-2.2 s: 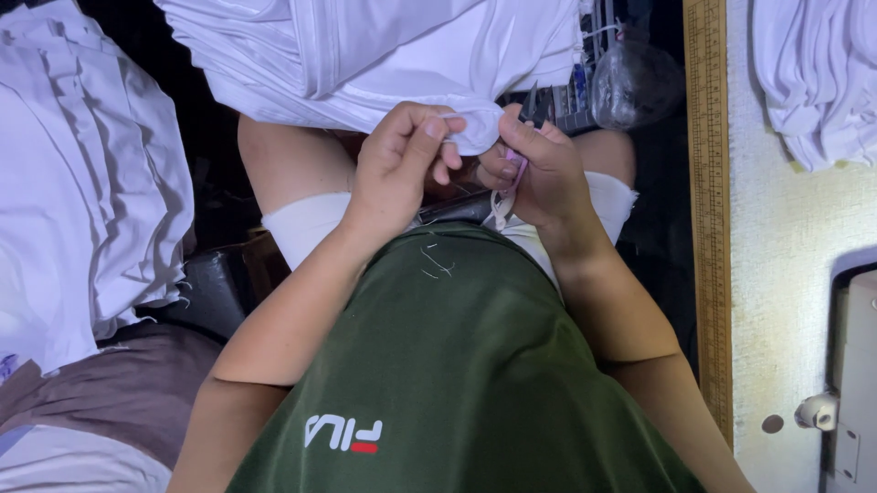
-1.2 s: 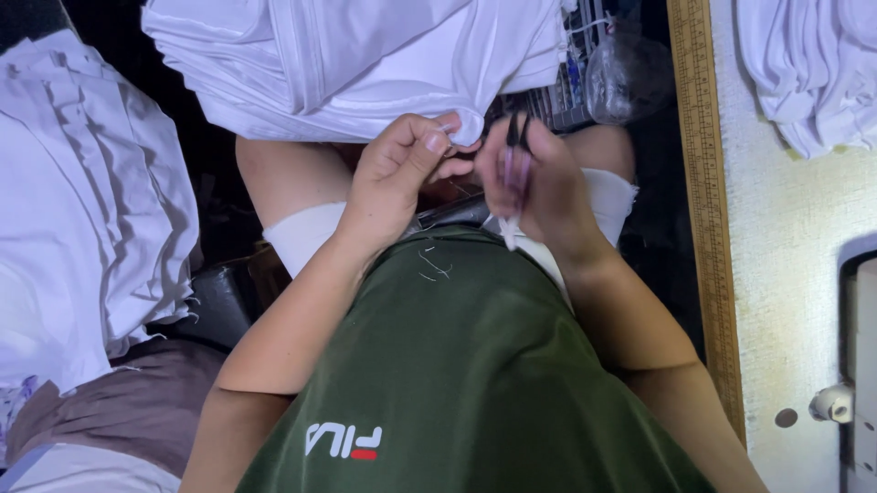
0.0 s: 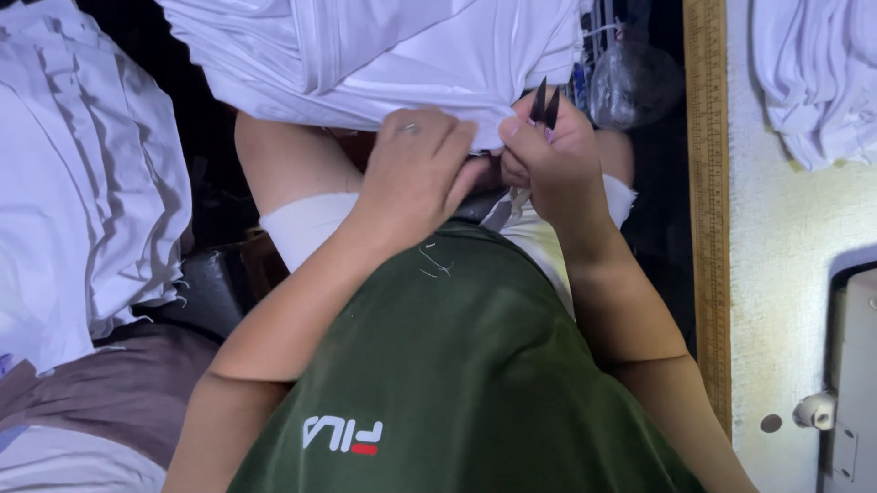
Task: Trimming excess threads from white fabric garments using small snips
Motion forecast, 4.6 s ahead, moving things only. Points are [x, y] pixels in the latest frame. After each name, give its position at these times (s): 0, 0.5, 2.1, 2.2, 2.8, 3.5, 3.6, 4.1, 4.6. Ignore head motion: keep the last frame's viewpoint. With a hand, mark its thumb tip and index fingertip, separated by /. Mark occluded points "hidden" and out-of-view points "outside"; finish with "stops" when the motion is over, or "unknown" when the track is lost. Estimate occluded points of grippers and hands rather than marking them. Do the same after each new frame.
thread snips with pink handle: [541, 120] [497, 125] [492, 151] [501, 151] [506, 137] [475, 87] [465, 77] [526, 85] [485, 119]
white fabric garment: [445, 75] [427, 74] hidden hidden hidden hidden hidden hidden hidden
white fabric garment: hidden hidden [403, 98] [413, 99] [433, 91] [421, 78] [405, 71] [421, 55] [411, 36]
left hand: [481, 164]/[463, 141] [271, 3]/outside unknown
right hand: [507, 120]/[519, 129] [468, 115]/[476, 121] [468, 156]/[456, 142] [475, 154]/[464, 140] [472, 133]/[462, 125] [435, 94]/[453, 95] [423, 89]/[440, 91] [491, 74]/[493, 56] [444, 112]/[448, 85]

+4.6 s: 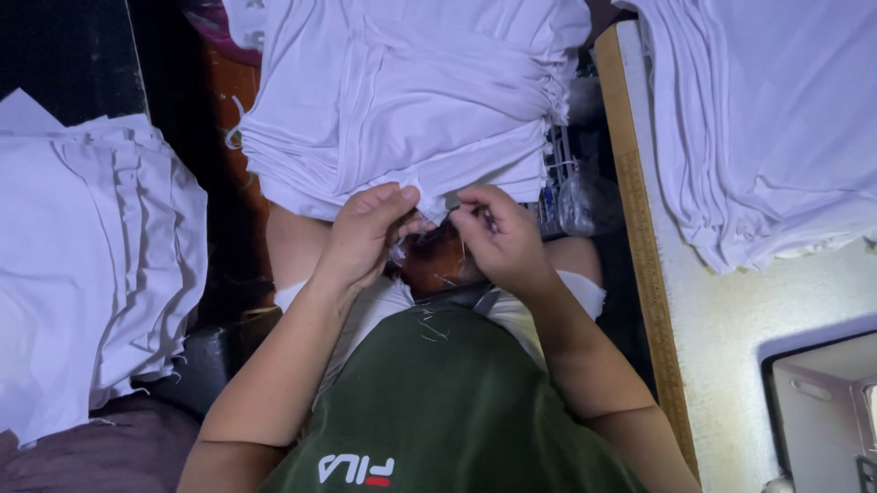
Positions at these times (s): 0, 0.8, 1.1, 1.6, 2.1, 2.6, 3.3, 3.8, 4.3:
thread snips with pink handle: [485, 219] [459, 237] [466, 217] [462, 219] [470, 229] [486, 203] [466, 200] [483, 267] [466, 190]
white fabric garment: [436, 164] [421, 182] [417, 174] [423, 177] [430, 171] [439, 152] [434, 148] stops
left hand: [418, 189]/[429, 201] [416, 201]/[420, 217] [408, 192]/[419, 206] [415, 196]/[426, 205] [419, 193]/[429, 201] [421, 182]/[431, 193] [417, 177]/[430, 185] [416, 166]/[428, 175] [440, 196]/[451, 181]
right hand: [456, 213]/[460, 196] [437, 224]/[434, 221] [464, 216]/[458, 204] [448, 224]/[457, 202] [443, 231]/[466, 218] [472, 205]/[465, 202] [452, 202]/[463, 178] [457, 274]/[456, 249] [443, 181]/[451, 170]

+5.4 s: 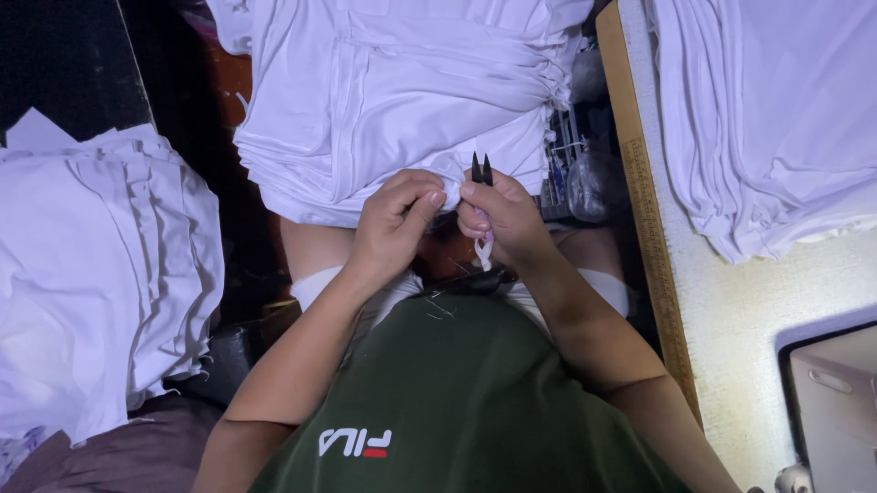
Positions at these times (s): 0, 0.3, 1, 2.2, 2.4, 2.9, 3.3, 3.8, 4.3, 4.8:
thread snips with pink handle: [482, 189] [482, 189] [470, 227] [504, 179] [495, 174] [488, 161] [469, 201] [468, 191] [428, 185] [418, 152]
white fabric garment: hidden hidden hidden hidden hidden hidden [413, 189] [399, 205] [388, 174] [378, 168]
left hand: [441, 193]/[448, 198] [432, 188]/[445, 198] [433, 188]/[438, 201] [455, 209]/[452, 193] [449, 201]/[453, 198] [446, 207]/[430, 189] [383, 213]/[386, 245] [407, 235]/[404, 264] [367, 183]/[377, 190] [409, 218]/[398, 233]
right hand: [462, 184]/[461, 191] [459, 181]/[461, 197] [470, 208]/[450, 220] [481, 176]/[481, 187] [469, 172]/[473, 184] [460, 163]/[457, 173] [445, 201]/[450, 203] [444, 196]/[441, 188] [402, 193]/[400, 183] [392, 160]/[397, 166]

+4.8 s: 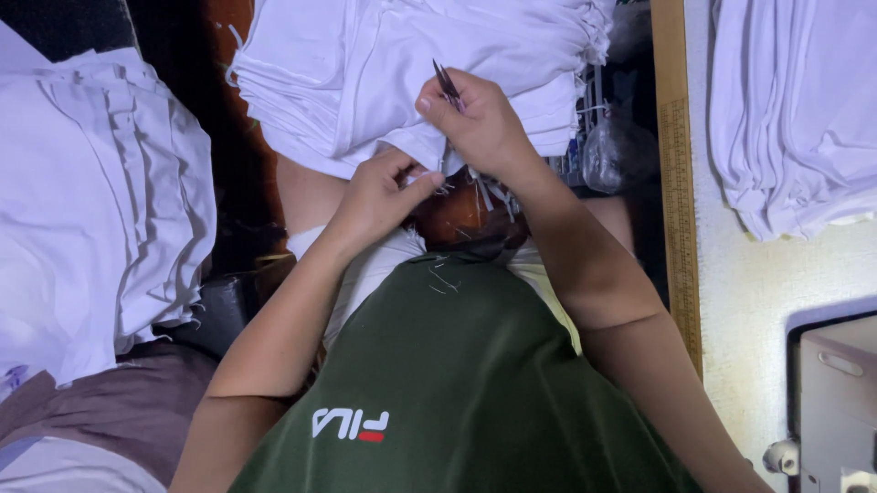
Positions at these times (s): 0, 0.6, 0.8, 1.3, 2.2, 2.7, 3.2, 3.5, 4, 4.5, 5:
thread snips with pink handle: [451, 93] [479, 149] [461, 172] [471, 176] [457, 173] [478, 170] [457, 174] [444, 182] [463, 179] [479, 213] [483, 143]
white fabric garment: [404, 110] [424, 117] [426, 118] [424, 116] [427, 114] [422, 118] [419, 117] [423, 119] stops
left hand: [433, 169]/[419, 186] [408, 140]/[409, 156] [411, 147]/[413, 160] [417, 141]/[423, 150] [396, 124]/[407, 136] [388, 127]/[399, 142] [393, 128]/[406, 144] [392, 129]/[402, 145] [387, 129]/[398, 143] [391, 125]/[404, 135] [420, 152]/[432, 146]
right hand: [421, 101]/[426, 108] [459, 149]/[456, 155] [432, 175]/[450, 167] [450, 170]/[448, 177] [445, 164]/[442, 167] [462, 181]/[462, 161] [443, 180]/[452, 154] [439, 190]/[447, 177] [446, 184]/[456, 161] [452, 214]/[451, 195] [456, 141]/[453, 148]

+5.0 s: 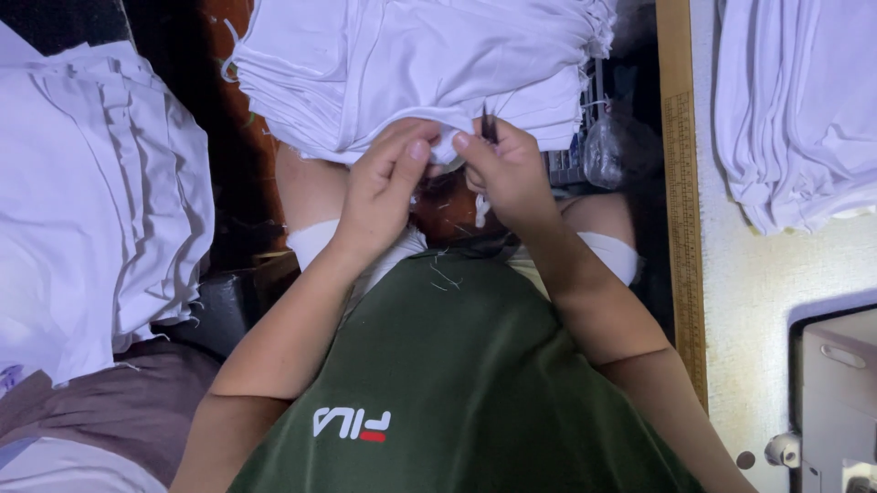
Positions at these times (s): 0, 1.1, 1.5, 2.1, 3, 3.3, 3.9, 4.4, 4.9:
thread snips with pink handle: [488, 137] [497, 148] [467, 209] [505, 154] [469, 167] [493, 155] [494, 160] [497, 150] [497, 152]
white fabric garment: [432, 110] [434, 121] [431, 122] [433, 132] hidden hidden hidden hidden hidden
left hand: [425, 146]/[437, 140] [433, 160]/[441, 170] [434, 169]/[439, 179] [452, 203]/[452, 214] unknown
right hand: [460, 135]/[457, 142] [474, 146]/[466, 166] [463, 177]/[450, 214] [485, 148]/[479, 159] [449, 173]/[445, 163] [459, 162]/[452, 150] [467, 165]/[457, 156] [471, 154]/[461, 141] [466, 160]/[459, 149]

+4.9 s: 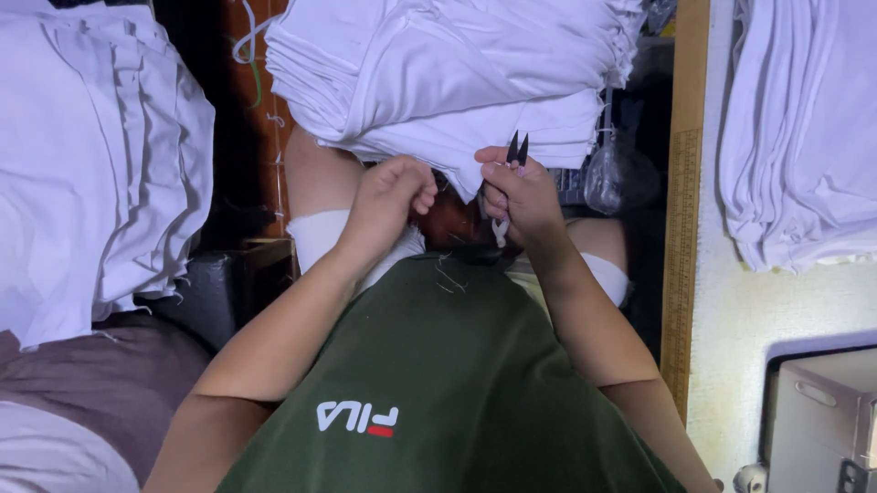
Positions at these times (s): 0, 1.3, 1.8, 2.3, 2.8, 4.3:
thread snips with pink handle: [514, 163] [481, 143] [467, 181] [496, 170] [485, 174] [491, 179]
white fabric garment: [436, 140] [426, 135] [445, 118] [442, 125] [441, 117] [442, 113]
left hand: [426, 171]/[432, 184] [461, 189]/[453, 172] [431, 138]/[430, 153] [434, 150]/[433, 170] [423, 138]/[428, 154] [415, 130]/[420, 142]
right hand: [484, 166]/[477, 155] [454, 142]/[452, 146] [440, 175]/[457, 160] [470, 166]/[470, 176] [472, 176]/[480, 149] [475, 187]/[484, 163]

